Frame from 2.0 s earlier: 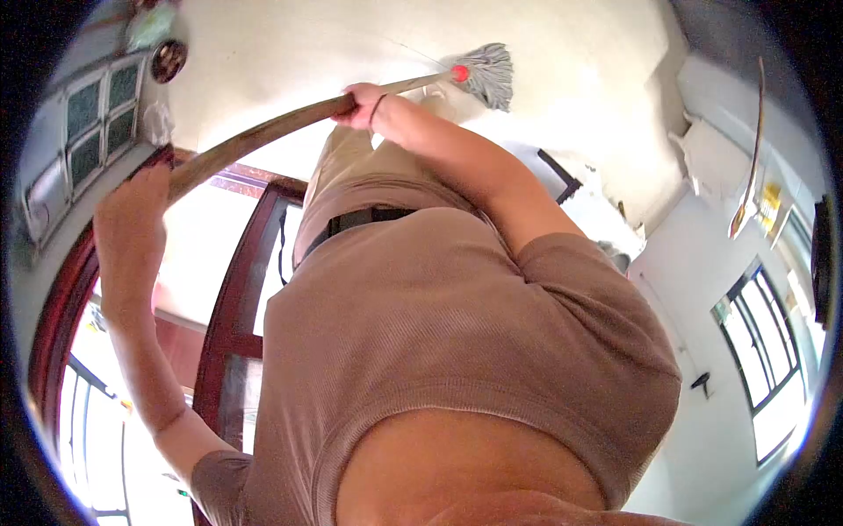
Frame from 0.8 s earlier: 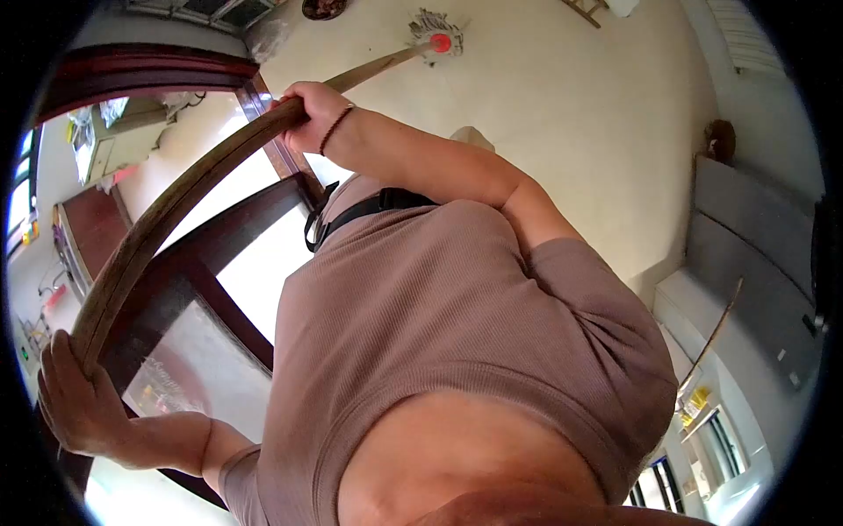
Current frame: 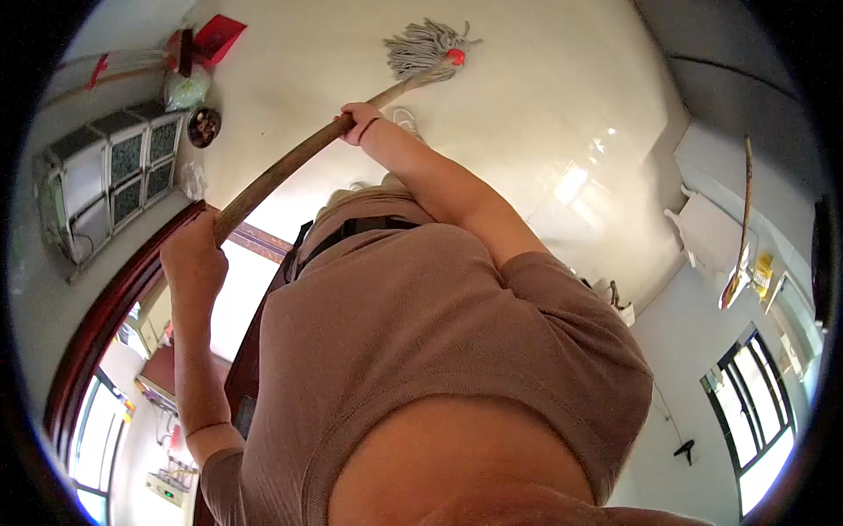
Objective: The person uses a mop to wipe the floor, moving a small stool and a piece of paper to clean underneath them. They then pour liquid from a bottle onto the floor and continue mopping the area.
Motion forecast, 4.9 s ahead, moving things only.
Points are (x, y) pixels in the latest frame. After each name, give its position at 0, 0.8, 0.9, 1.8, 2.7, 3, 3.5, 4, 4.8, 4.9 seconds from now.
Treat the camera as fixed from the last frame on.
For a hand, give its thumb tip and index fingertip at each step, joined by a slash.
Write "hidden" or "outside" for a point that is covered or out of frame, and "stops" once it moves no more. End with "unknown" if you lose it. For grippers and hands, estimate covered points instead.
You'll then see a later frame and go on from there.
wooden-handled string mop: (358, 113) (479, 10) (494, 4) (619, 21) outside outside outside (711, 75) (651, 13) (644, 18)
left hand: (205, 235)/(208, 230) outside outside outside outside unknown
right hand: (342, 107)/(345, 108) (460, 13)/(457, 16) (478, 11)/(476, 15) (603, 33)/(599, 35) outside outside outside (693, 82)/(693, 83) (619, 11)/(618, 10) (616, 18)/(614, 17)

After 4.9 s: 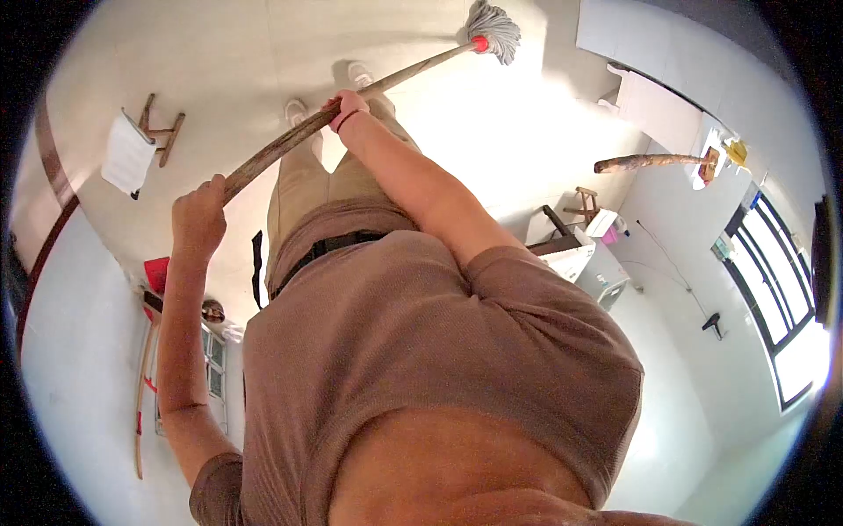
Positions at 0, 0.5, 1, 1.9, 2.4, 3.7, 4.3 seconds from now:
wooden-handled string mop: (350, 100) (501, 54) (558, 64) (320, 82) (173, 250) (99, 36) (87, 72)
left hand: (215, 190)/(217, 182) (408, 49)/(410, 44) (532, 60)/(528, 57) (170, 191)/(174, 183) (188, 401)/(186, 397) unknown
right hand: (342, 88)/(340, 88) (496, 47)/(495, 50) (548, 59)/(547, 61) (340, 66)/(337, 72) (189, 228)/(197, 222) (132, 16)/(133, 19) (141, 34)/(138, 33)

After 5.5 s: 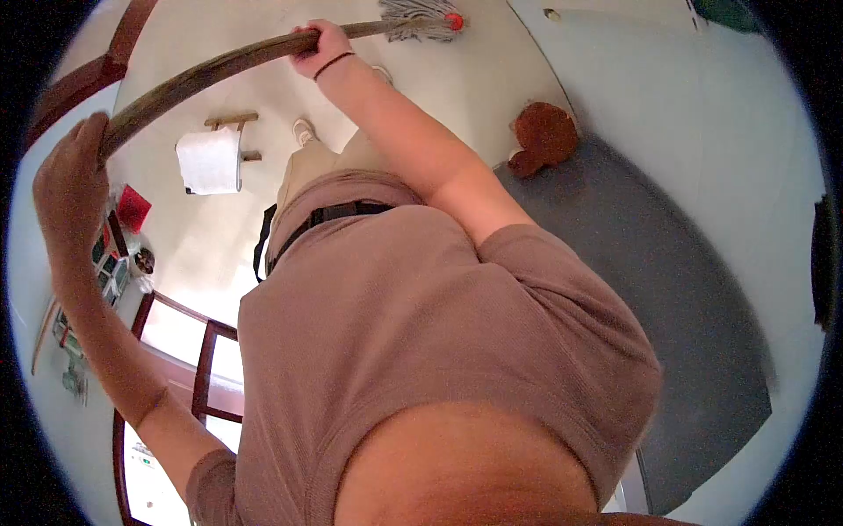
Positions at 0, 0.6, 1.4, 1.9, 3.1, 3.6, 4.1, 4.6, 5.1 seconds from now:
wooden-handled string mop: (303, 42) (492, 70) (245, 106) (154, 179) (354, 11) (268, 30) (127, 157) (104, 177) (86, 69)
left hand: (86, 145)/(97, 116) (388, 63)/(393, 58) (138, 236)/(141, 228) (128, 344)/(121, 333) (177, 41)/(184, 33) (128, 118)/(133, 115) (87, 289)/(87, 283) (99, 315)/(96, 307) (54, 182)/(52, 177)
right hand: (313, 18)/(312, 24) (488, 59)/(490, 62) (284, 76)/(282, 80) (169, 165)/(171, 167) (377, 6)/(375, 6) (322, 14)/(322, 16) (169, 120)/(167, 122) (136, 158)/(137, 156) (114, 53)/(115, 54)

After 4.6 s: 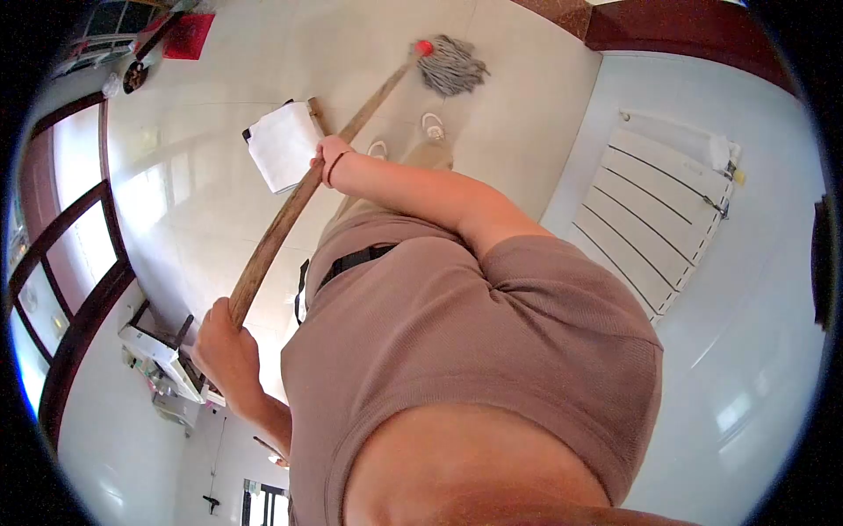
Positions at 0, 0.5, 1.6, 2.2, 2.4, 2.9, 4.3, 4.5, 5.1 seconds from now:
wooden-handled string mop: (324, 159) (459, 64) (418, 46) (191, 105) (177, 80) (407, 32) (230, 149) (192, 164) (300, 84)
left hand: (228, 320)/(227, 305) (352, 133)/(358, 120) (284, 57)/(293, 54) (99, 258)/(96, 238) (74, 285)/(64, 250) (284, 83)/(292, 68) (114, 282)/(115, 261) (135, 304)/(131, 285) (165, 189)/(171, 171)
right hand: (321, 143)/(324, 144) (443, 49)/(443, 54) (432, 50)/(433, 53) (206, 103)/(207, 104) (185, 79)/(188, 79) (400, 21)/(399, 26) (251, 129)/(254, 129) (202, 147)/(205, 145) (304, 62)/(307, 65)

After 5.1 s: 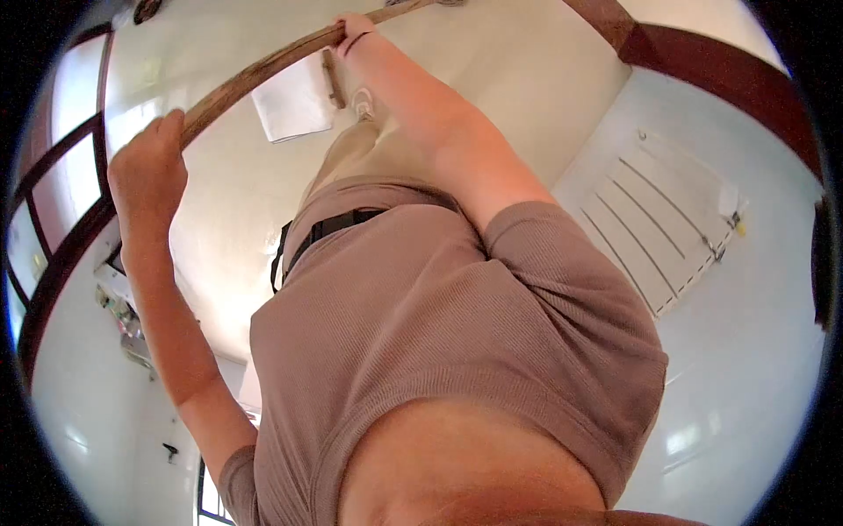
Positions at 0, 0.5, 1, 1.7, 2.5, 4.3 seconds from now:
wooden-handled string mop: (329, 37) (564, 112) (452, 139) (165, 170) (368, 132) (94, 221)
left hand: (161, 140)/(170, 119) (510, 114)/(523, 111) (325, 136)/(336, 131) (108, 295)/(104, 283) (245, 219)/(255, 205) (76, 320)/(72, 311)
right hand: (335, 12)/(337, 16) (548, 86)/(550, 94) (455, 115)/(454, 117) (194, 114)/(196, 115) (392, 86)/(393, 93) (130, 112)/(131, 118)

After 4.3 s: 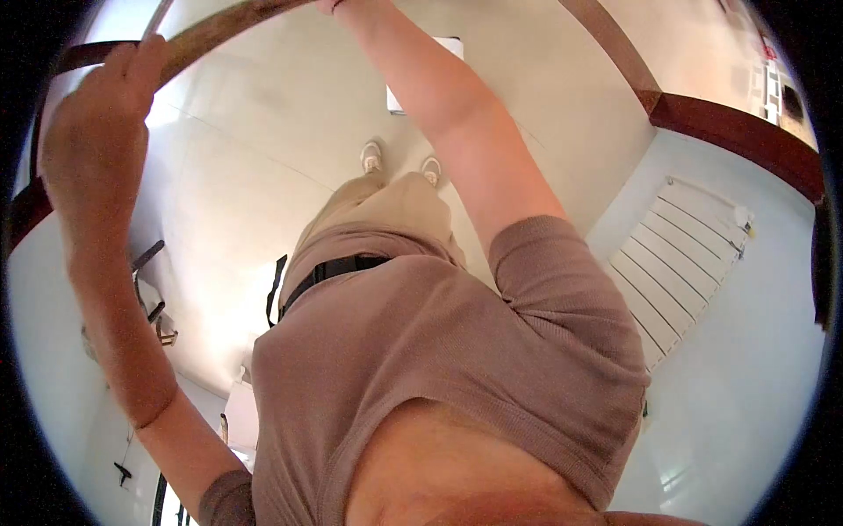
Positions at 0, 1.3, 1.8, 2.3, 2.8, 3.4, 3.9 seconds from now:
wooden-handled string mop: (250, 13) (512, 171) (463, 128) (457, 150) (447, 148) (465, 149) (511, 145)
left hand: (122, 82)/(144, 40) (434, 157)/(442, 153) (378, 120)/(382, 120) (387, 136)/(383, 136) (380, 145)/(378, 141) (408, 153)/(409, 151) (465, 130)/(471, 127)
right hand: outside (504, 152)/(506, 156) (463, 124)/(464, 127) (468, 132)/(467, 140) (468, 122)/(461, 122) (477, 143)/(474, 150) (503, 134)/(506, 140)

